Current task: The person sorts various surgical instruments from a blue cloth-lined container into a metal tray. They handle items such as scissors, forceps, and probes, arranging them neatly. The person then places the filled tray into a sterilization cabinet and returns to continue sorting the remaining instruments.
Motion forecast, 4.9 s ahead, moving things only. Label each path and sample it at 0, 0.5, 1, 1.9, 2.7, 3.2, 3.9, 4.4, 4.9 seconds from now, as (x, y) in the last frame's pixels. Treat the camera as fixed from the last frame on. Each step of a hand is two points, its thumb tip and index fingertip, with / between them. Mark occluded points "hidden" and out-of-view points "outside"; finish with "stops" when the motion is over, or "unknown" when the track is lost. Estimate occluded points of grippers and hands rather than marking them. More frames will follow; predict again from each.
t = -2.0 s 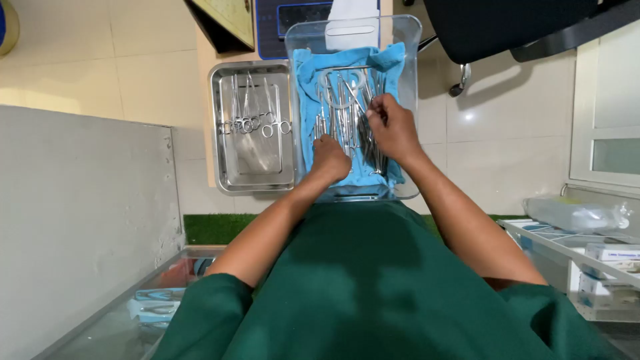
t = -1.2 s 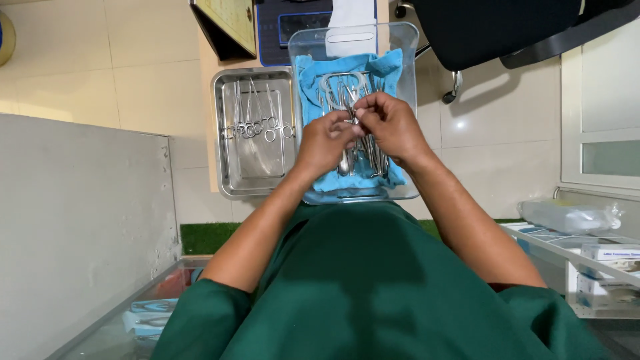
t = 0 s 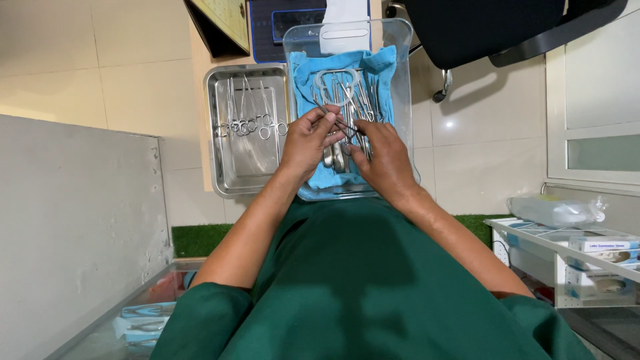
curved steel ring-handled forceps: (335, 119) (334, 124) (328, 122) (265, 115) hidden hidden hidden hidden hidden
left hand: (330, 116)/(338, 111) (331, 119)/(339, 114) (329, 121)/(337, 116) (267, 117)/(261, 107) (284, 102)/(282, 97) (328, 141)/(328, 133) (330, 139)/(328, 131) (328, 139)/(327, 133) (327, 136)/(327, 128)
right hand: (351, 149)/(356, 124) (350, 153)/(353, 135) (348, 154)/(350, 139) (329, 152)/(331, 142) (389, 110)/(387, 106) (368, 119)/(372, 114) (360, 129)/(353, 126) (365, 135)/(366, 125) (368, 122)/(371, 123)

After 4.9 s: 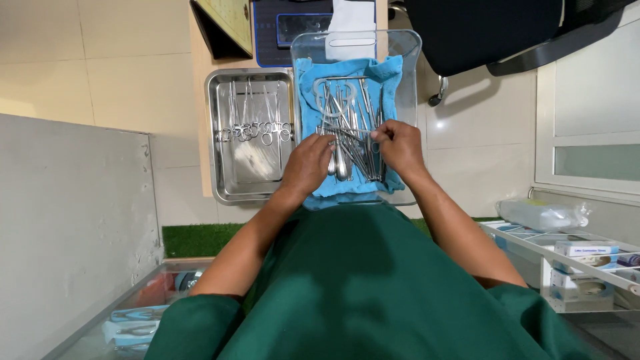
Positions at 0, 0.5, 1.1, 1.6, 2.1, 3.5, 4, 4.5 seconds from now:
small steel scissors: hidden hidden (363, 141) (360, 145) (341, 149) (265, 170) (273, 171) (269, 174)
left hand: (334, 148)/(334, 139) (333, 147)/(332, 137) (332, 147)/(332, 138) (338, 131)/(346, 136) (342, 148)/(343, 148) (268, 167)/(261, 165) (270, 158)/(264, 158) (336, 160)/(335, 152)
right hand: (374, 133)/(378, 134) (378, 128)/(378, 127) (379, 147)/(368, 141) (376, 157)/(375, 150) (354, 170)/(351, 159) (370, 150)/(368, 146) (423, 121)/(417, 121) (374, 156)/(372, 154)

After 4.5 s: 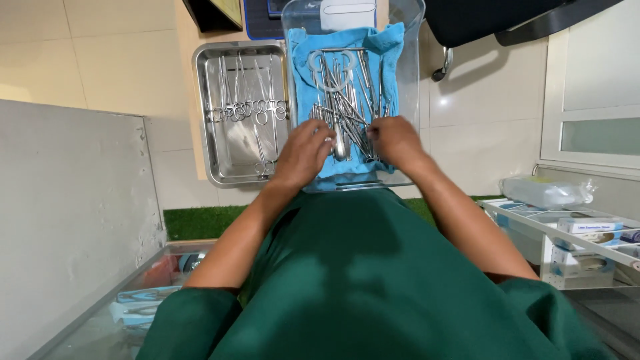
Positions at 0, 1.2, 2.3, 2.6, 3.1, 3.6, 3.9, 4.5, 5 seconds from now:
straight steel ring-handled forceps: hidden hidden hidden hidden hidden (366, 116) (348, 106) (341, 99) (345, 107)
left hand: (331, 140)/(329, 132) (330, 137)/(329, 129) (330, 135)/(329, 130) (304, 123)/(314, 108) (306, 124)/(313, 107) (321, 126)/(321, 116) (335, 124)/(334, 111) (341, 97)/(341, 102) (353, 115)/(343, 104)
right hand: (371, 135)/(369, 133) (364, 142)/(366, 136) (357, 129)/(365, 126) (361, 128)/(368, 130) (355, 136)/(369, 137) (363, 124)/(368, 125) (355, 118)/(359, 120) (378, 122)/(368, 111) (378, 124)/(378, 115)

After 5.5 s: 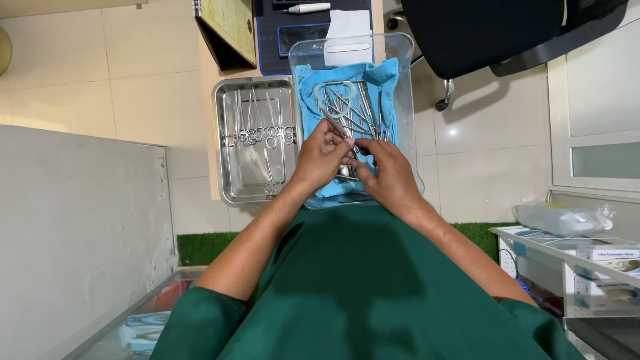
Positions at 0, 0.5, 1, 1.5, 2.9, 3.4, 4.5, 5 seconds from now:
straight steel ring-handled forceps: (344, 138) (351, 143) (357, 150) (358, 148) (242, 167) stops
left hand: (351, 140)/(344, 133) (357, 145)/(354, 136) (362, 149)/(360, 143) (363, 152)/(364, 144) (247, 157)/(242, 155) (243, 165)/(240, 167) (296, 141)/(294, 137) (336, 174)/(335, 176)
right hand: (357, 165)/(357, 143) (352, 172)/(363, 158) (355, 174)/(364, 158) (356, 176)/(366, 163) (352, 165)/(350, 156) (348, 165)/(346, 157) (375, 152)/(374, 150) (381, 169)/(384, 166)

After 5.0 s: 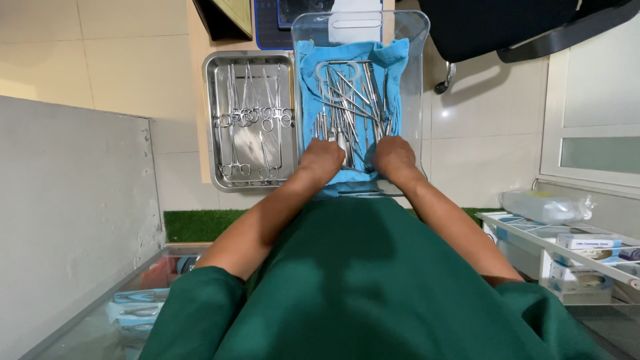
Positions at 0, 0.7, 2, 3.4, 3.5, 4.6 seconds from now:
steel ring-handled clamp: hidden hidden (364, 137) (358, 135) (364, 134) (327, 141)
left hand: (334, 160)/(333, 163) (342, 137)/(349, 128) (365, 144)/(367, 138) (356, 145)/(365, 137) (359, 150)/(366, 145) (330, 145)/(333, 137)
right hand: (381, 157)/(384, 154) (384, 149)/(383, 150) (371, 142)/(371, 143) (369, 146)/(364, 141) (375, 129)/(372, 125) (326, 182)/(326, 143)

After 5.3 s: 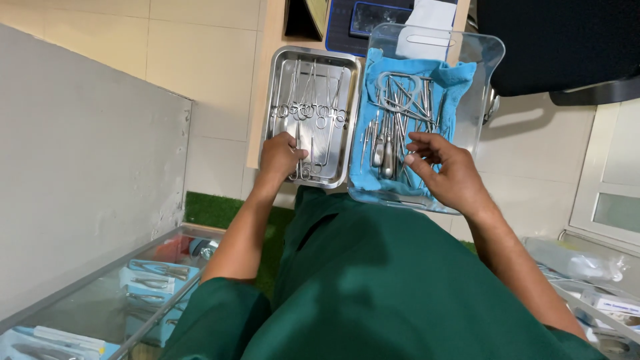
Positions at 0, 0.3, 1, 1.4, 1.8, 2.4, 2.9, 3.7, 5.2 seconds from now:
translucent plastic cheek retractor: (398, 91) (398, 91) (398, 91) (398, 91) (398, 91) (398, 91) (404, 93) (395, 82) (418, 117)
left hand: (305, 153)/(293, 146) (309, 150)/(297, 145) (323, 130)/(311, 131) (387, 140)/(383, 132) (386, 165)/(394, 154) (385, 144)/(391, 134) (395, 114)/(400, 109) (377, 94)/(371, 83) (383, 117)/(386, 112)
right hand: (406, 160)/(409, 136) (412, 159)/(415, 138) (378, 150)/(398, 142) (396, 152)/(413, 144) (416, 156)/(436, 133) (423, 143)/(434, 132) (428, 143)/(435, 132) (412, 118)/(415, 122) (426, 136)/(437, 125)

